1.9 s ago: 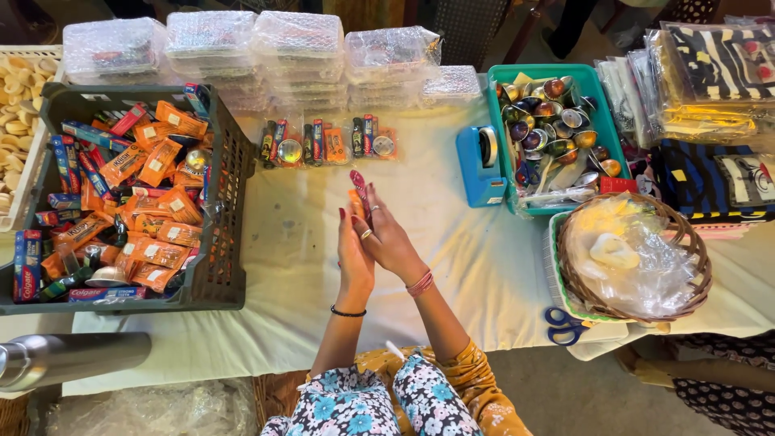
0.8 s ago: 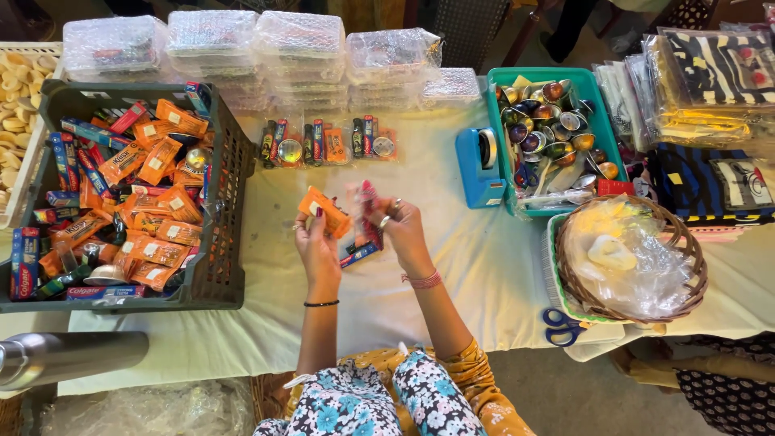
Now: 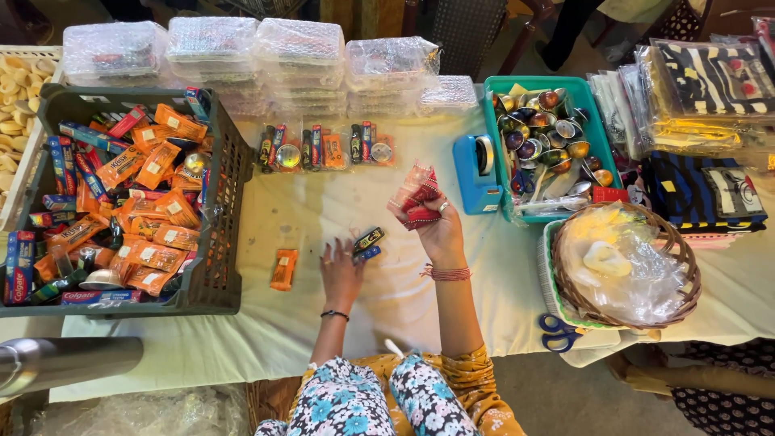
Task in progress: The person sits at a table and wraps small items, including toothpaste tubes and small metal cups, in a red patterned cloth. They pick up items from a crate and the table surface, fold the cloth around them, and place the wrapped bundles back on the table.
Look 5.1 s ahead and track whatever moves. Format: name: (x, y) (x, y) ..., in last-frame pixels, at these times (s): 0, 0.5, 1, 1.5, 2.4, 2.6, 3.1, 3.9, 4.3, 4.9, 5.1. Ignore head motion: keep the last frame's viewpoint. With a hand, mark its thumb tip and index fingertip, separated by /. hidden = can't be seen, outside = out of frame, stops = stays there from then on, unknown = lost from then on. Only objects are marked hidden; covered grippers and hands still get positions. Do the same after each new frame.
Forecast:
red patterned cloth: (418, 200) (415, 201) (357, 191) (370, 185) (354, 189) (363, 189) (357, 208) (356, 206) (386, 183) (406, 184) (384, 191)
small red and blue toothpaste box: (367, 254) (368, 253) (367, 224) hidden hidden hidden hidden hidden (345, 217) (370, 217) (371, 186)
left hand: (360, 260)/(343, 237) (359, 268)/(353, 251) (356, 211)/(362, 198) (371, 221)/(373, 205) (363, 221)/(352, 199) (363, 219)/(363, 199) (333, 212)/(363, 197) (345, 215)/(364, 204) (376, 220)/(351, 203) (397, 232)/(386, 235) (385, 218)/(380, 224)
right hand: (431, 203)/(425, 184) (422, 203)/(421, 183) (380, 216)/(370, 196) (375, 211)/(366, 184) (369, 218)/(357, 187) (378, 211)/(365, 182) (357, 224)/(350, 197) (372, 206)/(376, 201) (394, 197)/(393, 187) (411, 194)/(401, 187) (399, 201)/(393, 188)

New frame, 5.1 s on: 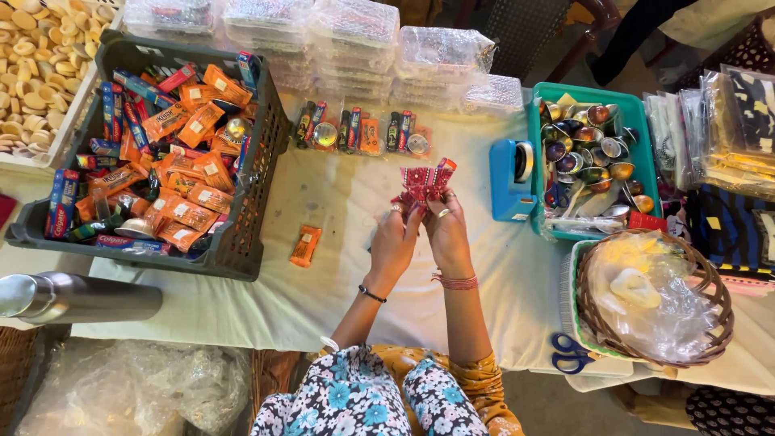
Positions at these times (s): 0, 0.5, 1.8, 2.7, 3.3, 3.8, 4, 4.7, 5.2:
red patterned cloth: (423, 185) (432, 188) (440, 192) (426, 215) (425, 205) (413, 218) (439, 201) (419, 212) (443, 209)
small red and blue toothpaste box: (436, 184) (424, 221) (431, 222) (434, 175) (442, 183) (430, 182) (428, 230) (440, 184) (431, 239)
left hand: (419, 213)/(412, 217) (407, 214)/(418, 237) (418, 238)/(431, 253) (406, 224)/(415, 238) (415, 229)/(419, 239) (411, 224)/(405, 219) (420, 238)/(419, 241) (428, 230)/(415, 232) (419, 245)/(421, 260)
right hand: (436, 197)/(432, 183) (449, 191)/(432, 187) (454, 189)/(437, 184) (436, 200)/(425, 187) (447, 193)/(424, 190) (428, 199)/(423, 189) (457, 190)/(440, 190) (448, 192)/(429, 189) (465, 190)/(442, 193)

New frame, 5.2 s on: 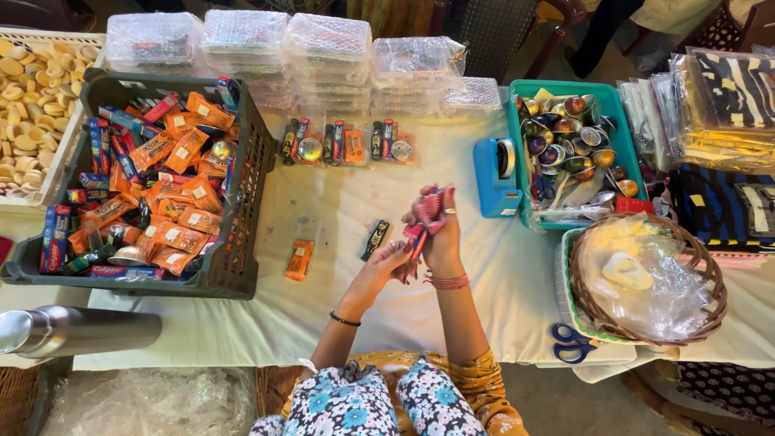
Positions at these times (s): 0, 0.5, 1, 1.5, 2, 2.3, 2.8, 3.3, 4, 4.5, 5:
red patterned cloth: (427, 211) (434, 218) (428, 209) (436, 215) (409, 228) (450, 221) (450, 216) (406, 233) (403, 225) (409, 250) (447, 218)
small red and blue toothpaste box: (419, 241) (423, 247) (429, 204) (424, 245) (425, 186) (430, 249) (446, 222) (421, 198) (419, 189) (374, 228) (407, 246)
left hand: (409, 248)/(411, 262) (412, 261)/(409, 267) (404, 226)/(409, 236) (412, 260)/(410, 265) (404, 234)/(412, 239) (416, 267)/(417, 272) (414, 242)/(421, 249) (385, 227)/(396, 235) (404, 231)/(385, 231) (371, 227)/(365, 213) (411, 269)/(404, 255)
right hand: (447, 191)/(425, 195) (450, 190)/(434, 187) (448, 190)/(433, 179) (449, 192)/(436, 190) (422, 198)/(410, 190) (464, 192)/(449, 186) (481, 196)/(449, 189) (423, 201)/(414, 189) (420, 200)/(402, 195) (404, 214)/(395, 230) (469, 190)/(458, 196)

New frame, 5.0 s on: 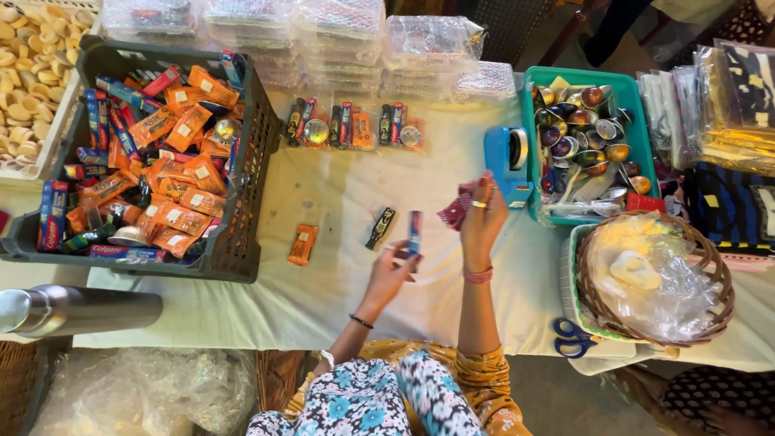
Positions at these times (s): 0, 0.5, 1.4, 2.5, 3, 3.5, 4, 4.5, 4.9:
red patterned cloth: (458, 208) (511, 209) (578, 242) (550, 227) (458, 200) (438, 194) (460, 208) (435, 197) (458, 198)
small red and blue toothpaste box: (414, 235) (321, 233) (334, 235) (322, 232) stops
small black tube: (380, 228) (380, 228) (380, 228) (384, 214) (391, 190) (428, 208) (444, 229) (424, 221) (429, 221)
left hand: (416, 258)/(410, 243) (332, 252)/(316, 248) (339, 259)/(327, 251) (380, 235)/(366, 217) (389, 209)/(379, 194) (417, 226)/(409, 213) (435, 245)/(426, 251) (426, 229)/(415, 227) (428, 228)/(427, 245)
right hand: (483, 181)/(470, 186) (535, 186)/(520, 191) (591, 218)/(582, 221) (567, 212)/(566, 209) (482, 192)/(475, 188) (441, 186)/(435, 176) (464, 182)/(452, 173) (448, 183)/(439, 179) (477, 174)/(453, 171)

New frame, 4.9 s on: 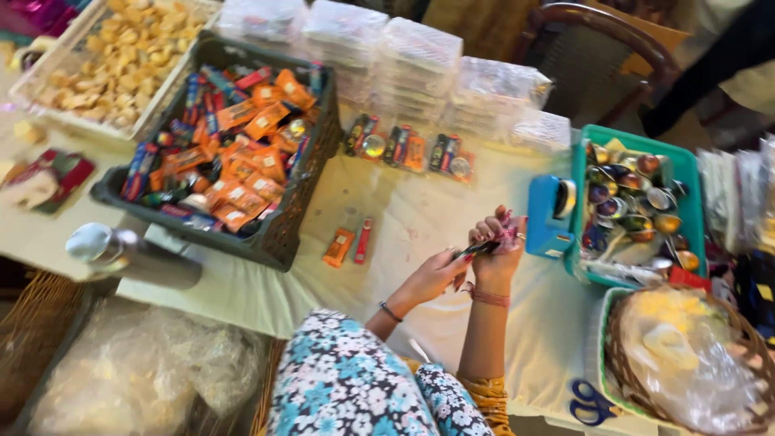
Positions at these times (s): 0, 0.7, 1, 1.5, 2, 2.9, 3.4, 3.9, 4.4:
red patterned cloth: (503, 236) (485, 230) (493, 245) (499, 243) (501, 241) (453, 263) (498, 250) (470, 221) (464, 229)
small black tube: (480, 248) (466, 252) (477, 255) (478, 264) (469, 270) (442, 229) (472, 262) (465, 242) (457, 246)
left hand: (468, 259)/(463, 275) (469, 254)/(456, 258) (471, 264)/(464, 286) (473, 278)/(460, 289) (463, 287)/(448, 291) (445, 232)/(430, 203) (465, 272)/(464, 254) (458, 262)/(458, 246) (457, 250)/(463, 242)
right hand: (526, 217)/(503, 209) (492, 215)/(487, 210) (514, 218)/(498, 215) (512, 218)/(496, 211) (503, 219)/(495, 211) (452, 234)/(445, 245) (522, 221)/(497, 237) (493, 217)/(473, 205) (504, 226)/(466, 208)

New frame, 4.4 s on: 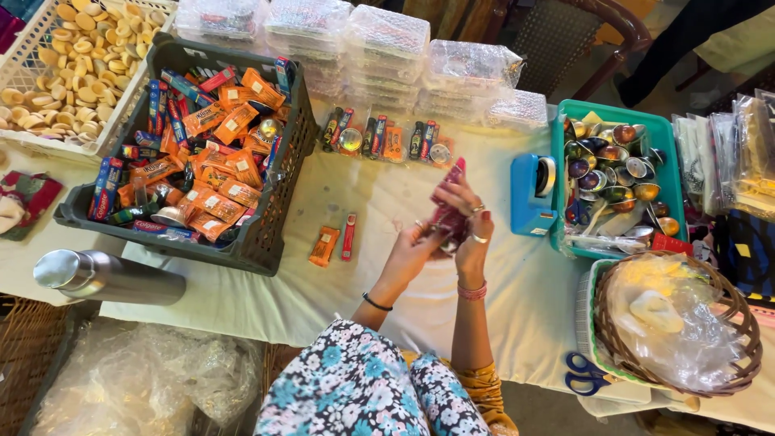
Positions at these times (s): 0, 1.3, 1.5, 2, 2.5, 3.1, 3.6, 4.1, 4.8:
red patterned cloth: (448, 216) (425, 210) (428, 233) (479, 208) (463, 204) (456, 219) (423, 216) (460, 224) (451, 210)
small black tube: (443, 233) (441, 175) (411, 202) (464, 238) (450, 233) (457, 254) (430, 181) (440, 241) (443, 236)
left hand: (444, 236)/(450, 228) (437, 228)/(398, 185) (437, 238)/(411, 186) (463, 258)/(456, 235) (453, 241)/(448, 222) (450, 259)/(449, 271) (433, 225)/(373, 183) (442, 253)/(435, 232) (445, 249)/(440, 214)
right hand: (487, 208)/(448, 194) (447, 204)/(425, 195) (440, 220)/(430, 210) (501, 195)/(493, 203) (481, 201)/(465, 190) (477, 204)/(457, 201) (438, 214)/(420, 217) (474, 206)/(465, 210) (475, 205)/(459, 213)

